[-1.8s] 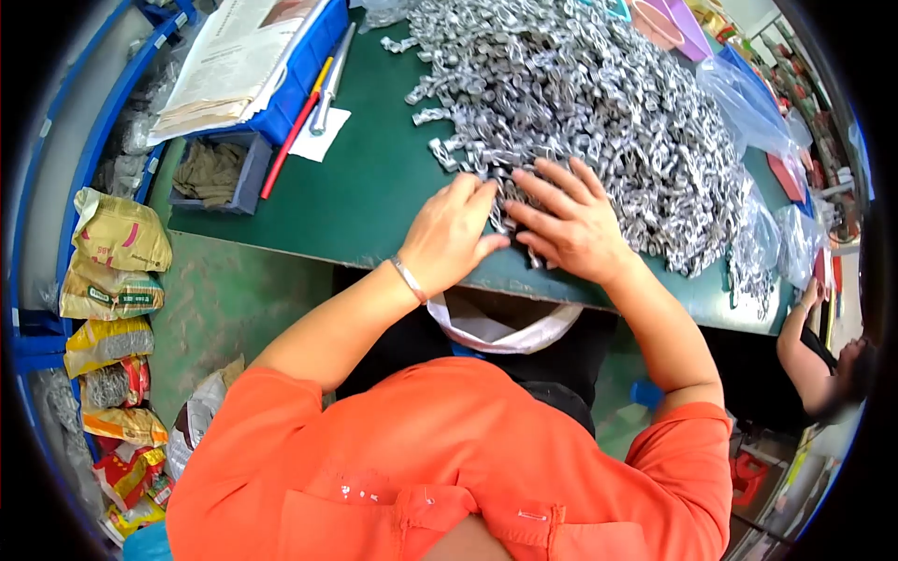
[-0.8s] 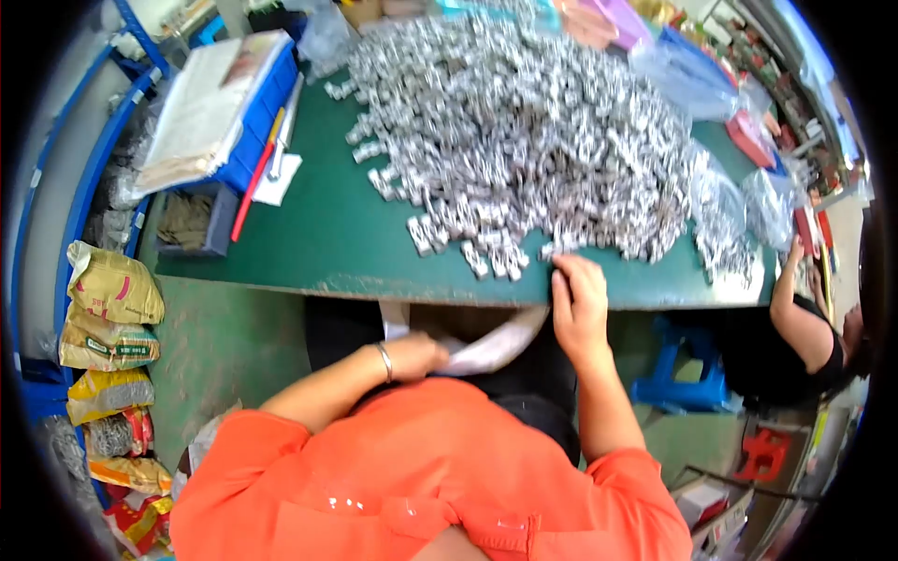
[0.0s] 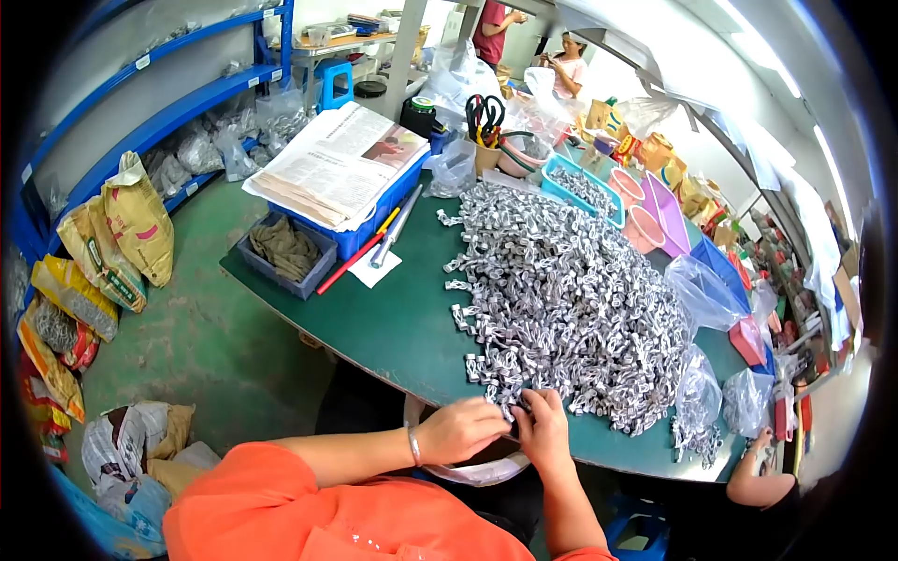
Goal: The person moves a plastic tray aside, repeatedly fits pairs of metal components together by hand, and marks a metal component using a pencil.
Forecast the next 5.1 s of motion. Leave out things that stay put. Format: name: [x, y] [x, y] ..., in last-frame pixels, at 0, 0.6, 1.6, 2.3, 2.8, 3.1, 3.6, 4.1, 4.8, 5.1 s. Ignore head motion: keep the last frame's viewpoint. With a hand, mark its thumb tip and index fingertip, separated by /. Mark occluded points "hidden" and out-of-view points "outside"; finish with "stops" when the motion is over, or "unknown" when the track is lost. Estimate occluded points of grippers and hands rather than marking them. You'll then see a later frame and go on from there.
twisted metal component: hidden [538, 408] [504, 441] hidden hidden hidden hidden hidden hidden hidden
twisted metal component: hidden [523, 396] [523, 396] [522, 395] [505, 430] [497, 433] [492, 436] hidden hidden hidden
twisted metal component: hidden [503, 403] [503, 403] [503, 403] [503, 403] [503, 403] [503, 403] [505, 407] [495, 432] [498, 432]
left hand: [498, 437]/[507, 428] [497, 408]/[509, 389] [484, 445]/[492, 430] [473, 446]/[478, 435] [485, 436]/[491, 420] [482, 439]/[488, 422] [471, 443]/[478, 424] [472, 432]/[479, 414] [484, 433]/[491, 420] [481, 438]/[487, 421]
right hand: [515, 412]/[525, 394] [552, 414]/[546, 411] [506, 452]/[540, 439] [525, 412]/[526, 402] [526, 433]/[517, 427] [501, 450]/[513, 438] [501, 452]/[517, 442] [514, 418]/[517, 408] [506, 437]/[508, 430] [506, 441]/[527, 433]

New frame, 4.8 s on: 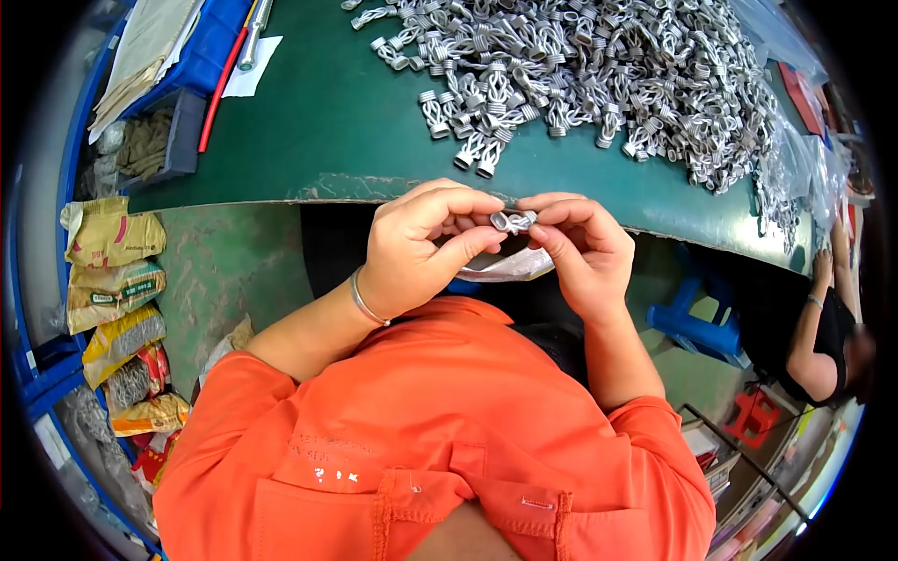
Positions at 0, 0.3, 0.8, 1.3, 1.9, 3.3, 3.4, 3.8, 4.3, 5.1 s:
red pencil: [220, 88] [220, 88] [220, 88] [220, 88] [220, 88] [220, 88] [220, 88] [220, 88] [217, 99] outside
twisted metal component: [490, 158] [490, 158] [490, 159] [504, 208] [507, 227] hidden hidden hidden hidden hidden
left hand: [490, 233]/[495, 207] [490, 242]/[489, 209] [480, 247]/[476, 228] [485, 224]/[483, 186] [483, 233]/[486, 206] [400, 149]/[398, 133] [390, 148]/[392, 134] [392, 168]/[377, 118] [400, 173]/[378, 112] [412, 172]/[398, 137]
right hand: [534, 226]/[533, 215] [536, 237]/[567, 217] [491, 181]/[494, 156] [542, 208]/[528, 196] [542, 230]/[532, 216] [348, 59]/[338, 51] [307, 40]/[293, 41] [262, 33]/[243, 43] [245, 70]/[223, 77] [245, 29]/[236, 21]

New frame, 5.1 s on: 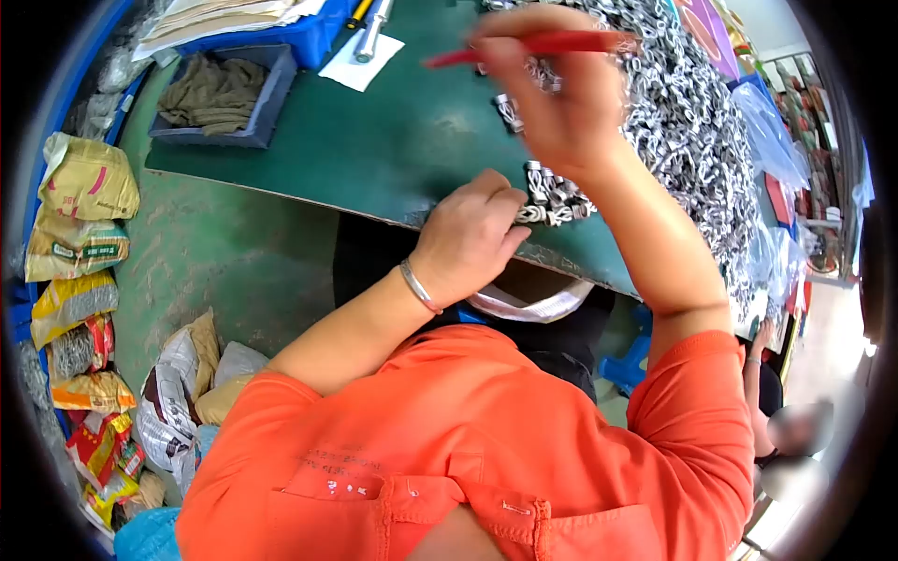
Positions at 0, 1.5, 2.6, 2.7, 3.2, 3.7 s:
red pencil: [533, 46] [605, 288] [592, 279] [592, 279] [619, 288] [751, 287]
twisted metal component: hidden [521, 230] [547, 230] [547, 230] [605, 238] hidden
left hand: [519, 229]/[523, 198] [517, 238]/[522, 218] [523, 240]/[527, 217] [523, 240]/[526, 222] [527, 244]/[530, 224] [517, 239]/[520, 230]
right hand: [489, 53]/[496, 43] [559, 240]/[573, 246] [553, 246]/[585, 231] [555, 245]/[588, 230] [606, 251]/[635, 251] [755, 263]/[766, 266]

